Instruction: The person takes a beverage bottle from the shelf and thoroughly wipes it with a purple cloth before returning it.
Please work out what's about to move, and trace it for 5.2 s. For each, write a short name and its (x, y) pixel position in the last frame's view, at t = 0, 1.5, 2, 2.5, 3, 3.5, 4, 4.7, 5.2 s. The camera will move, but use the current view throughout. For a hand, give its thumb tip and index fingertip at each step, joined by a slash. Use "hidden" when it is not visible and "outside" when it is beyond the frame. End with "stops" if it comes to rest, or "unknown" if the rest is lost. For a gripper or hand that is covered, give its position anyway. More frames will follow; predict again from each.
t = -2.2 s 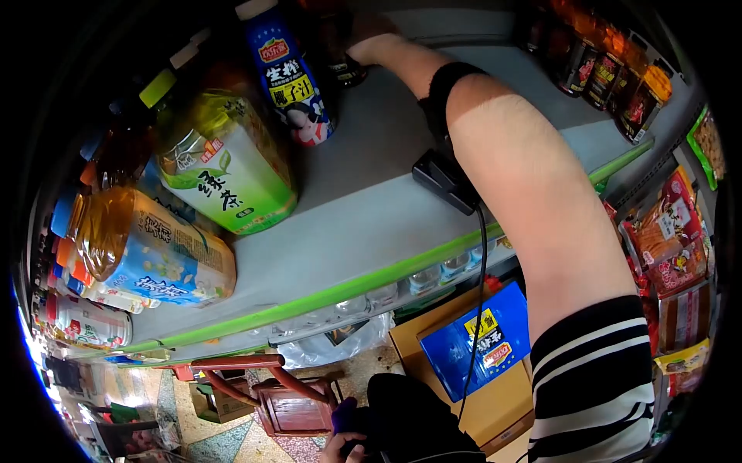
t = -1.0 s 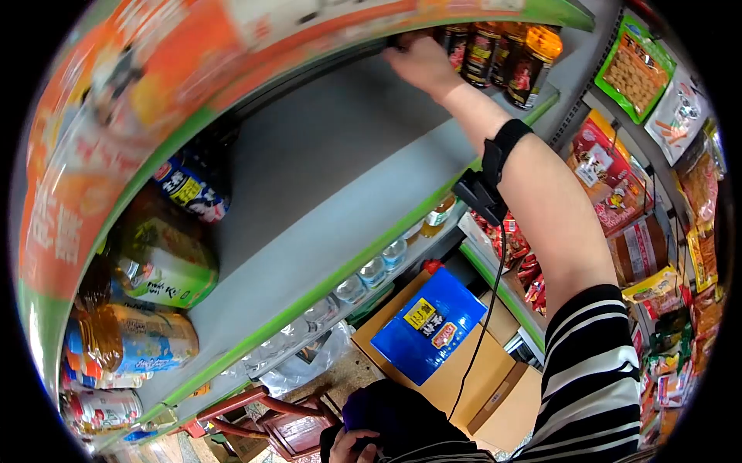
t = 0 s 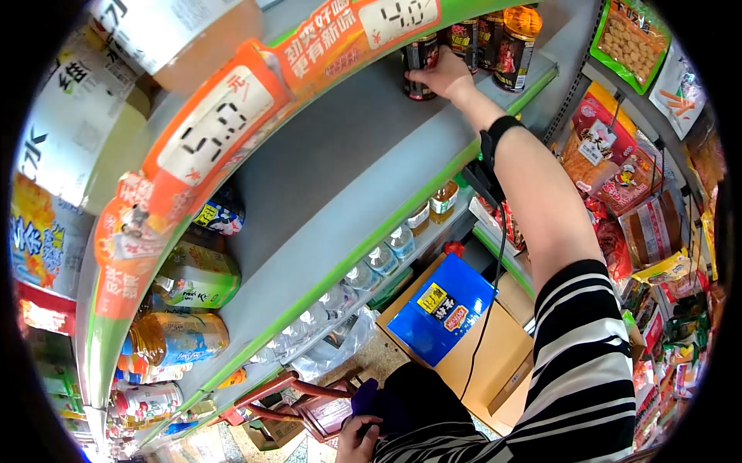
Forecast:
purple cloth: (371, 404) outside outside outside outside outside outside outside outside
amber drink bottle with black label: (420, 66) outside outside hidden hidden hidden outside outside outside
left hand: (376, 426)/(378, 421) outside outside unknown
right hand: (408, 75)/(434, 58) outside outside outside outside outside outside outside outside

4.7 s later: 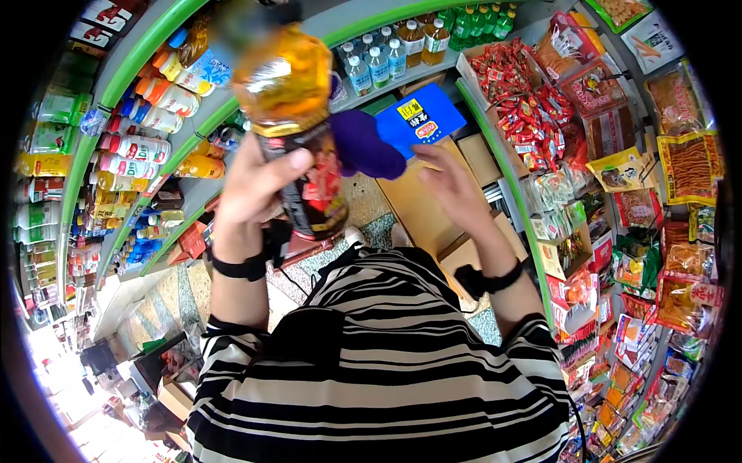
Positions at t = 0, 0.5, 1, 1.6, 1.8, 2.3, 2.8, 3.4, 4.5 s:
purple cloth: (365, 145) (420, 154) (434, 133) (443, 131) (465, 146) (491, 132) (462, 120) (455, 66) (452, 158)
amber drink bottle with black label: (296, 127) (352, 129) (375, 127) (395, 153) (414, 204) (442, 160) (446, 154) (411, 82) (406, 130)
left hand: (305, 156)/(314, 112) (369, 153)/(370, 117) (404, 163)/(390, 117) (418, 195)/(391, 148) (435, 244)/(443, 181) (450, 191)/(430, 146) (445, 134)/(460, 163) (415, 95)/(414, 70) (412, 147)/(403, 119)
right hand: (416, 174)/(416, 152) (437, 149)/(433, 122) (427, 160)/(423, 147) (441, 126)/(464, 66) (475, 157)/(475, 81) (490, 123)/(498, 94) (450, 107)/(438, 99) (446, 53)/(441, 51) unknown

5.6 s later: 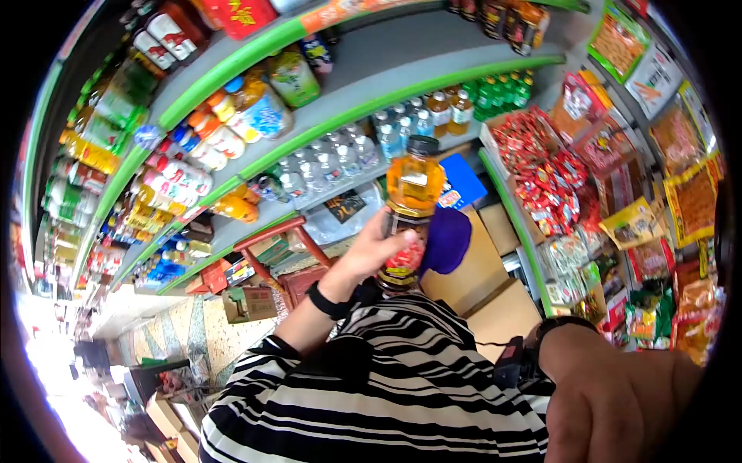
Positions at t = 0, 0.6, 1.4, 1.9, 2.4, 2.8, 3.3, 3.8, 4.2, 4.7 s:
purple cloth: (446, 240) (440, 242) (439, 254) (454, 257) (467, 249) (451, 251) (452, 243) (467, 224) (444, 237) (451, 224)
amber drink bottle with black label: (409, 214) (393, 211) (399, 241) (398, 230) (402, 231) (430, 229) (424, 279) (428, 250) (415, 260) (425, 212)
left hand: (415, 231)/(409, 198) (391, 228)/(396, 201) (407, 258)/(402, 227) (406, 245)/(400, 218) (414, 253)/(403, 220) (425, 272)/(406, 239) (430, 292)/(437, 271) (440, 276)/(415, 245) (422, 248)/(431, 260) (427, 253)/(404, 235)

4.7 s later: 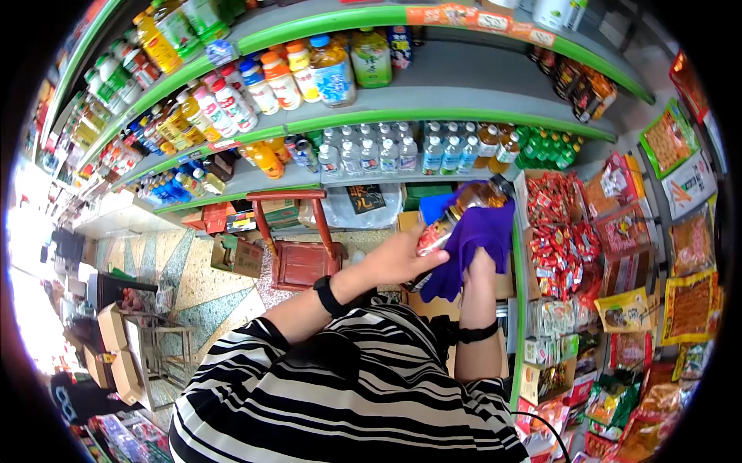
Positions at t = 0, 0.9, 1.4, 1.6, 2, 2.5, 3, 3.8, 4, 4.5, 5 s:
purple cloth: (473, 240) (473, 248) (468, 249) (443, 261) (445, 275) (445, 251) (404, 223) (404, 223) (421, 228) (452, 257) (469, 268)
amber drink bottle with black label: (454, 220) (454, 232) (445, 215) (428, 220) (424, 231) (415, 191) (380, 165) (370, 192) (376, 198) (445, 226) (445, 254)
left hand: (445, 257)/(425, 235) (437, 244)/(435, 253) (444, 215)/(433, 193) (449, 215)/(435, 196) (433, 177)/(428, 166) (370, 136)/(375, 139) (339, 134)/(345, 128) (323, 210)/(332, 176) (327, 209)/(337, 176) (417, 257)/(438, 230) (447, 272)/(465, 237)
right hand: (474, 217)/(473, 211) (473, 221)/(465, 212) (436, 237)/(459, 203) (419, 247)/(434, 215) (429, 258)/(428, 238) (474, 210)/(444, 196) (440, 188)/(415, 171) (430, 193)/(410, 180) (440, 205)/(426, 194) (462, 229)/(443, 219) (475, 250)/(462, 244)

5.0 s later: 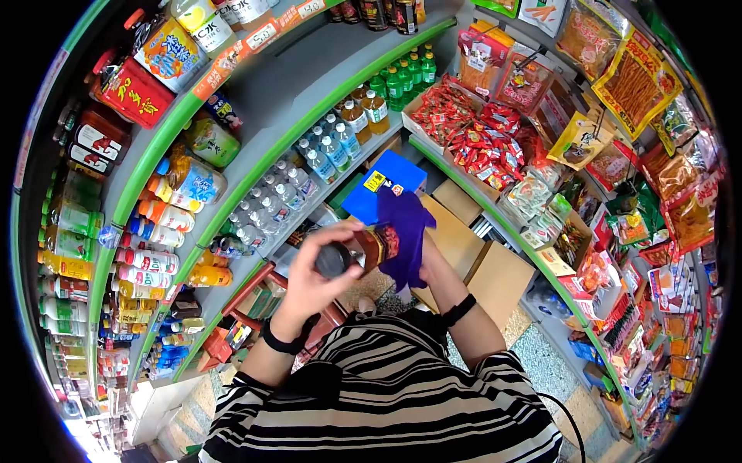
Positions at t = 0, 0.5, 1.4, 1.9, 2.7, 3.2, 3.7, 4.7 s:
purple cloth: (403, 235) (396, 258) (431, 204) (335, 217) (287, 257) (252, 233) (287, 205) (316, 233)
amber drink bottle with black label: (364, 249) (383, 215) (396, 214) (284, 234) (230, 245) (272, 214) (303, 181) (243, 88)
left hand: (362, 270)/(349, 236) (366, 197)/(358, 182) (354, 237)/(387, 254) (304, 267)/(308, 247) (250, 275)/(254, 254) (286, 252)/(276, 240) (309, 205)/(303, 206) (319, 243)/(315, 240)
right hand: (395, 218)/(383, 222) (374, 242)/(376, 216) (404, 176)/(398, 166) (310, 190)/(305, 180) (294, 253)/(291, 245) (256, 231)/(263, 195) (285, 188)/(288, 157) (264, 77)/(267, 60)

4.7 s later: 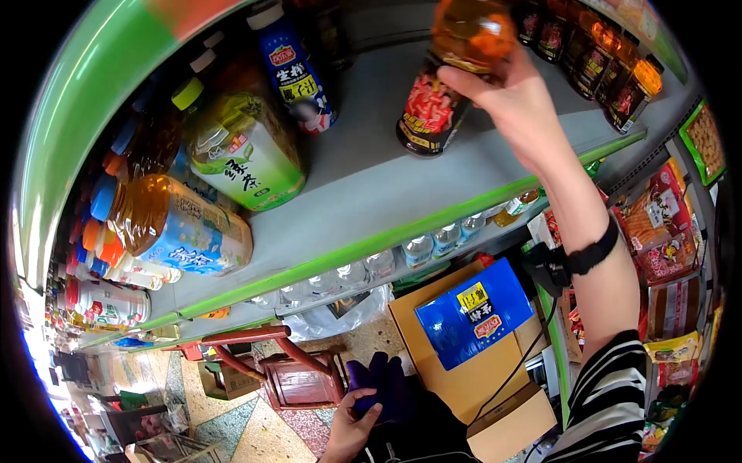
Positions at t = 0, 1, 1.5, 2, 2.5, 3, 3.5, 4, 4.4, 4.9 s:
purple cloth: (380, 384) (390, 367) (385, 377) (382, 387) (352, 455) outside (333, 420) (346, 412) (345, 420) outside
amber drink bottle with black label: (454, 72) (353, 45) (323, 38) (327, 55) (327, 55) hidden hidden hidden hidden hidden
amber drink bottle with black label: (633, 94) (633, 94) (633, 94) (633, 94) (633, 94) (633, 94) (633, 94) (636, 99) (636, 107) (400, 432)
left hand: (380, 405)/(375, 393) (394, 401)/(388, 387) (392, 410)/(386, 393) (389, 419)/(383, 404) outside/(335, 460) outside (296, 440)/(291, 427) (312, 427)/(306, 415) (311, 434)/(308, 421) outside/(285, 459)
right hand: (449, 67)/(464, 31) (362, 39)/(369, 27) (341, 35)/(346, 32) (371, 45)/(377, 43) (576, 178)/(568, 173) (638, 214)/(630, 215) (631, 117)/(644, 127) (623, 99)/(643, 109) (629, 100)/(624, 111) (410, 447)/(411, 401)

